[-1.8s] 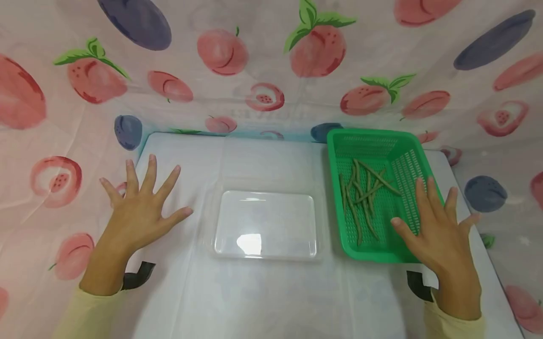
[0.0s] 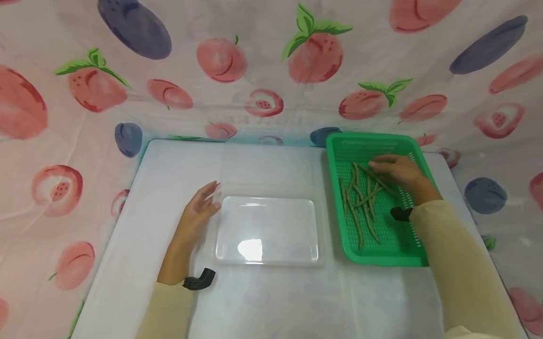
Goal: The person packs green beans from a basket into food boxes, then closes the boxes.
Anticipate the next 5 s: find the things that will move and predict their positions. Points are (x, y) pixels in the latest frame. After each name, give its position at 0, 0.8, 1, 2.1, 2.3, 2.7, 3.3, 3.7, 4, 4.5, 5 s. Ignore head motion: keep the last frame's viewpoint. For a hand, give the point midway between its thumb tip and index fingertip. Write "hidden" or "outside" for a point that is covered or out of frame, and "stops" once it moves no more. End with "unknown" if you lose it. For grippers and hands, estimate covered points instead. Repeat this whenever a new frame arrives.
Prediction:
green bean: (378, 180) (375, 180) (376, 180) (376, 177) (375, 177) (367, 179) (334, 190) (308, 196) (294, 203) (281, 208) (277, 210)
right hand: (372, 162) (365, 170) (366, 171) (370, 166) (369, 166) (364, 167) (327, 177) (301, 187) (285, 194) (271, 199) (268, 201)

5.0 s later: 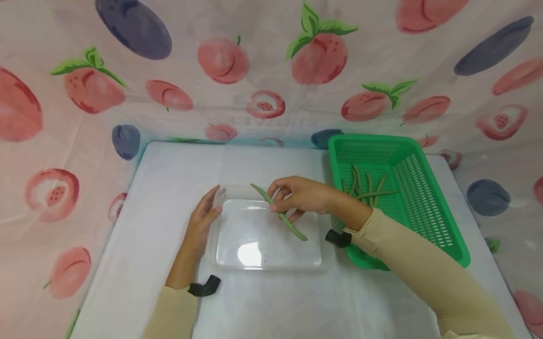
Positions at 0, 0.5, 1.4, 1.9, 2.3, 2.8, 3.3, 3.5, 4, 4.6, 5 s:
green bean: (279, 213) (278, 213) (249, 238) stops
green bean: (376, 194) (376, 194) (376, 194) (376, 194) (376, 194) (376, 194) (376, 194) (369, 196) (370, 196) (366, 189) (363, 188)
right hand: (271, 204) (270, 206) (311, 188) (351, 170) (365, 172) (367, 183) (363, 188) (364, 191) (364, 193) (364, 187) (361, 186)

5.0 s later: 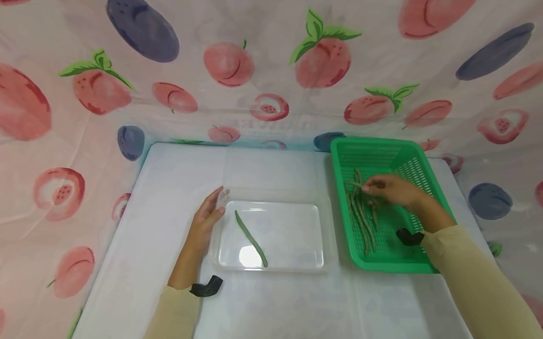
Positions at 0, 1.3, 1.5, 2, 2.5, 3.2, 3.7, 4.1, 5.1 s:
green bean: (367, 189) (361, 194) (355, 194) (339, 194) (323, 195) (296, 201) (284, 204) (276, 206) (265, 209)
right hand: (363, 189) (356, 180) (350, 179) (333, 179) (317, 181) (287, 190) (277, 193) (269, 196) (257, 200)

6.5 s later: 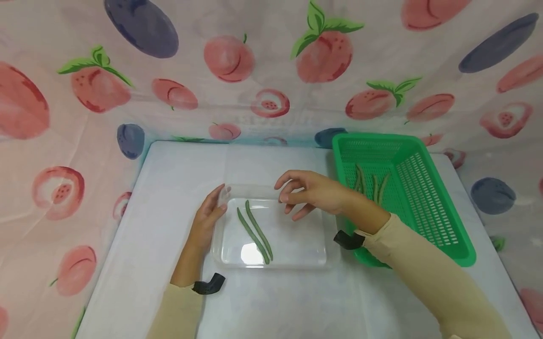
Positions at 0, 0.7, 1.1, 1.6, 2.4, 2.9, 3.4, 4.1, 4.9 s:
right hand: (280, 194) (340, 166) (363, 162) (380, 163) (385, 175) (382, 180) (377, 185) (372, 191) (372, 190)

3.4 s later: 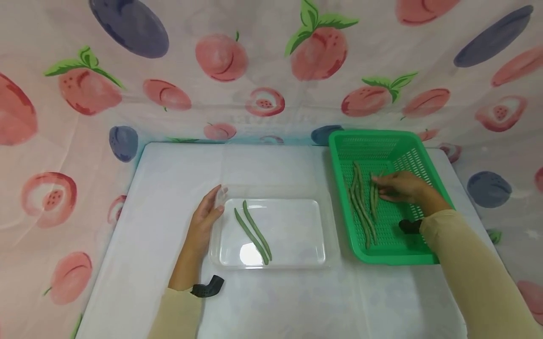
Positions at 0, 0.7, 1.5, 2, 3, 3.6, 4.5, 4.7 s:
green bean: (377, 191) (373, 196) (373, 193) (374, 189) (348, 181) (331, 187) (304, 184) (296, 186)
right hand: (375, 182) (369, 188) (369, 187) (371, 183) (345, 177) (327, 180) (301, 182) (292, 183)

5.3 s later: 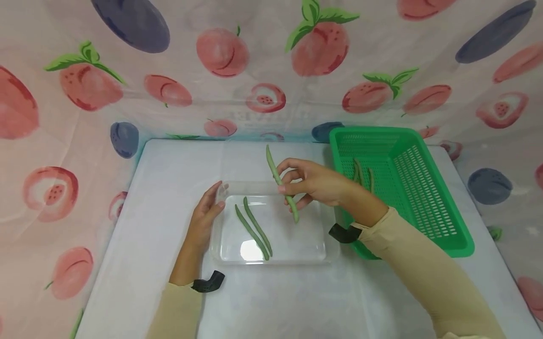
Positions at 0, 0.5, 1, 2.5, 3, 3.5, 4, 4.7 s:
green bean: (282, 185) (279, 190) (276, 194) (259, 225) stops
right hand: (278, 182) (275, 188) (273, 192) (289, 189) (330, 167) (364, 157) (382, 158) (378, 171)

